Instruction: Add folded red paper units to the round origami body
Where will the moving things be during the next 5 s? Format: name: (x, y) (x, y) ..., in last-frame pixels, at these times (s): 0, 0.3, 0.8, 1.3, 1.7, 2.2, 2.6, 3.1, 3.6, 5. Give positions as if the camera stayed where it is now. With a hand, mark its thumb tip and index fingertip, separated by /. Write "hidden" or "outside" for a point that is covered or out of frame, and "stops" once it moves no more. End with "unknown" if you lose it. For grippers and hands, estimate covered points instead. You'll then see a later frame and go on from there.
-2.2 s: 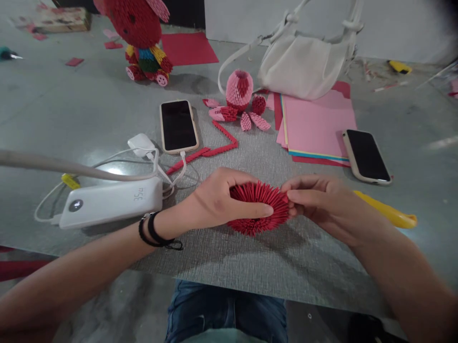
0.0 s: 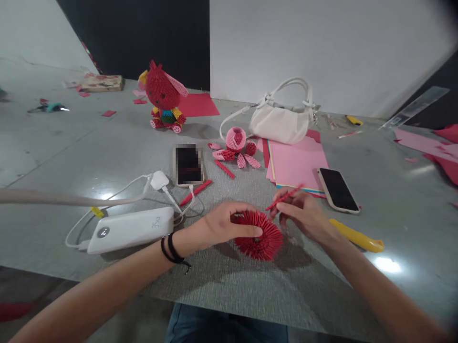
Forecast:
long strip of stacked red paper units: (285, 197) (293, 214) (259, 175) (268, 190) (269, 188) (284, 208) (308, 203) (297, 211) (311, 200) (298, 204)
folded red paper unit: hidden hidden hidden hidden hidden hidden (276, 212) (267, 217) (284, 218) (274, 221)
left hand: (267, 233)/(265, 224) (266, 239)/(265, 229) (252, 226)/(254, 213) (257, 233)/(259, 218) (259, 225)/(257, 213) (265, 236)/(264, 226) (267, 233)/(262, 224) (267, 233)/(260, 230) (269, 231)/(261, 221) (266, 235)/(266, 225)
right hand: (273, 202)/(273, 204) (272, 224)/(273, 222) (237, 180)/(226, 176) (183, 156)/(182, 149) (270, 195)/(253, 190) (265, 224)/(262, 216) (282, 207)/(281, 201) (266, 220)/(270, 207) (283, 205)/(286, 202) (271, 222)/(273, 217)

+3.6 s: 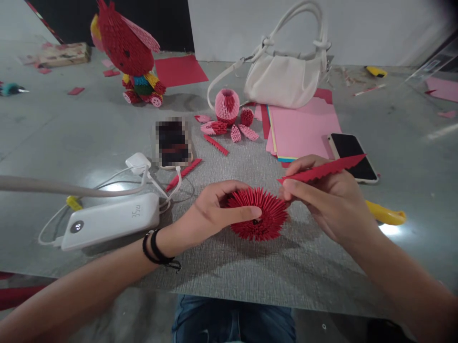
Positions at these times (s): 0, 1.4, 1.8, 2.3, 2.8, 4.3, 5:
round red origami body: (258, 213) (252, 213) (251, 217) (251, 215) (245, 215) (250, 214) (243, 207)
long strip of stacked red paper units: (323, 170) (303, 177) (292, 180) (289, 179) (288, 188) (262, 191) (262, 191)
folded red paper unit: (285, 196) (272, 201) (266, 204) (264, 204) (261, 206) (265, 203) hidden
left hand: (265, 212)/(258, 201) (263, 217)/(263, 205) (266, 215)/(263, 210) (263, 218)/(261, 209) (262, 213)/(259, 202) (263, 217)/(259, 198) (259, 208)/(252, 192)
right hand: (283, 180)/(288, 177) (268, 202)/(271, 196) (266, 207)/(265, 203) (262, 207)/(263, 203) (259, 210)/(262, 204) (266, 204)/(266, 207) (268, 191)/(268, 199)

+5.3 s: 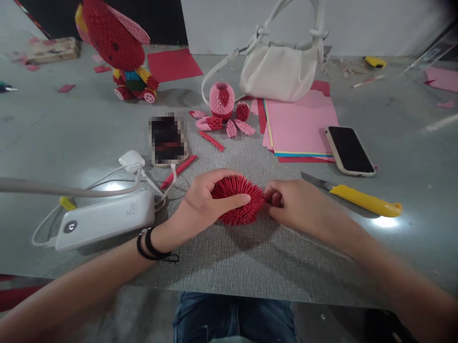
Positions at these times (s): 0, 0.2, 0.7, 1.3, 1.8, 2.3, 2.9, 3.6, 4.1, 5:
round red origami body: (239, 200) (239, 201) (249, 226) (245, 238) (243, 223) (244, 219) (243, 219) (245, 216) (244, 216) (249, 218)
long strip of stacked red paper units: (268, 198) (265, 190) (271, 184) (258, 203) (253, 194) (251, 191) (250, 191) (251, 193) hidden hidden
folded red paper unit: hidden hidden hidden (268, 200) (277, 190) (265, 198) (261, 202) (259, 201) (257, 202) hidden
left hand: (252, 196)/(244, 182) (254, 199)/(245, 184) (263, 229)/(264, 209) (265, 244)/(266, 222) (263, 229)/(258, 211) (262, 221)/(258, 208) (262, 222)/(255, 209) (258, 222)/(256, 211) (259, 221)/(258, 212) (262, 221)/(260, 208)
right hand: (271, 206)/(270, 208) (267, 199)/(274, 200) (261, 198)/(263, 196) (263, 205)/(262, 196) (273, 190)/(276, 186) (263, 195)/(262, 195) (259, 204)/(259, 199) (257, 203)/(257, 205) (257, 204)/(256, 207) (269, 180)/(268, 177)

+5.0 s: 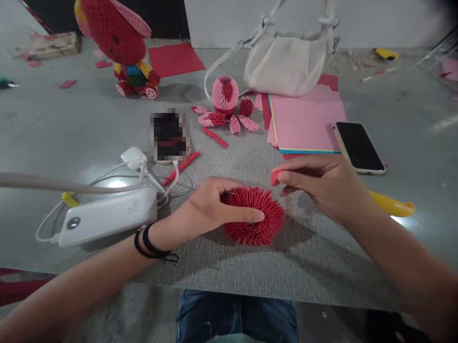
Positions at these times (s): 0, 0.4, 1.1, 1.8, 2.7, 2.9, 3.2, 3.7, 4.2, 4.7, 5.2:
round red origami body: (253, 216) (249, 209) (249, 211) (248, 212) (254, 210) (256, 221) (256, 225) (251, 215) (250, 208) (250, 208) (247, 204)
folded red paper unit: (276, 178) (272, 190) (270, 188) (267, 190) hidden hidden hidden hidden hidden hidden hidden
folded red paper unit: hidden hidden hidden hidden hidden hidden hidden (283, 175) (275, 183) (272, 187) (266, 189)
left hand: (267, 219)/(265, 206) (262, 215)/(258, 202) (261, 211)/(256, 201) (265, 215)/(258, 203) (265, 216)/(263, 196) (267, 229)/(269, 209) (269, 232)/(269, 216) (265, 214)/(260, 205) (261, 212)/(257, 196) (263, 209)/(255, 198) (261, 205)/(256, 194)
right hand: (274, 177)/(274, 173) (270, 186)/(270, 186) (268, 183)/(267, 189) (264, 190)/(267, 193) (271, 175)/(262, 183) (262, 195)/(258, 195) (264, 200)/(260, 204) (281, 175)/(282, 170) (273, 179)/(273, 184) (270, 182)/(270, 186) (263, 188)/(266, 196)

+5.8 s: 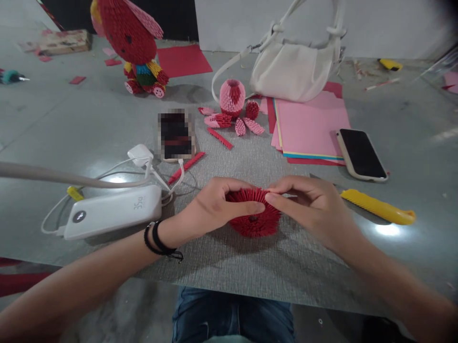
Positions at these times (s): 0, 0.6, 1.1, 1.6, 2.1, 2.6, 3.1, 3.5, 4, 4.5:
round red origami body: (254, 212) (255, 226) (255, 229) (255, 212) (259, 211) (256, 212) (255, 213) stops
folded red paper unit: hidden hidden (274, 191) (278, 188) (278, 188) (278, 188) (276, 190) (272, 194) (270, 193) (264, 198)
left hand: (268, 208)/(266, 205) (271, 217)/(270, 209) (272, 221)/(269, 216) (266, 207)/(265, 197) (268, 217)/(269, 198) (267, 217)/(267, 201) (271, 216)/(268, 204) (270, 214)/(264, 206) (268, 218)/(260, 207) (264, 218)/(264, 204)
right hand: (264, 195)/(269, 206) (264, 197)/(259, 202) (270, 195)/(270, 191) (276, 186)/(275, 184) (274, 186)/(275, 184) (277, 184)/(275, 185) (275, 186)/(275, 187) (270, 193)/(270, 191) (265, 198)/(266, 195) (260, 200)/(261, 202)

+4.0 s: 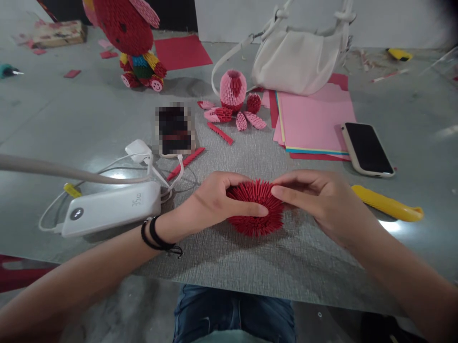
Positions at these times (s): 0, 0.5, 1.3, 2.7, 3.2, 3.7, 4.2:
folded red paper unit: hidden hidden hidden (285, 179) (279, 182) (279, 179) (273, 191)
left hand: (270, 214)/(261, 204) (266, 215)/(266, 201) (268, 225)/(273, 205) (267, 211)/(266, 193) (266, 208)/(265, 192) (269, 203)/(267, 186) (269, 211)/(266, 195)
right hand: (267, 194)/(268, 191) (262, 197)/(263, 199) (269, 190)/(264, 192) (284, 180)/(286, 174) (279, 181)/(280, 179) (278, 177)/(278, 176) (269, 196)/(271, 195)

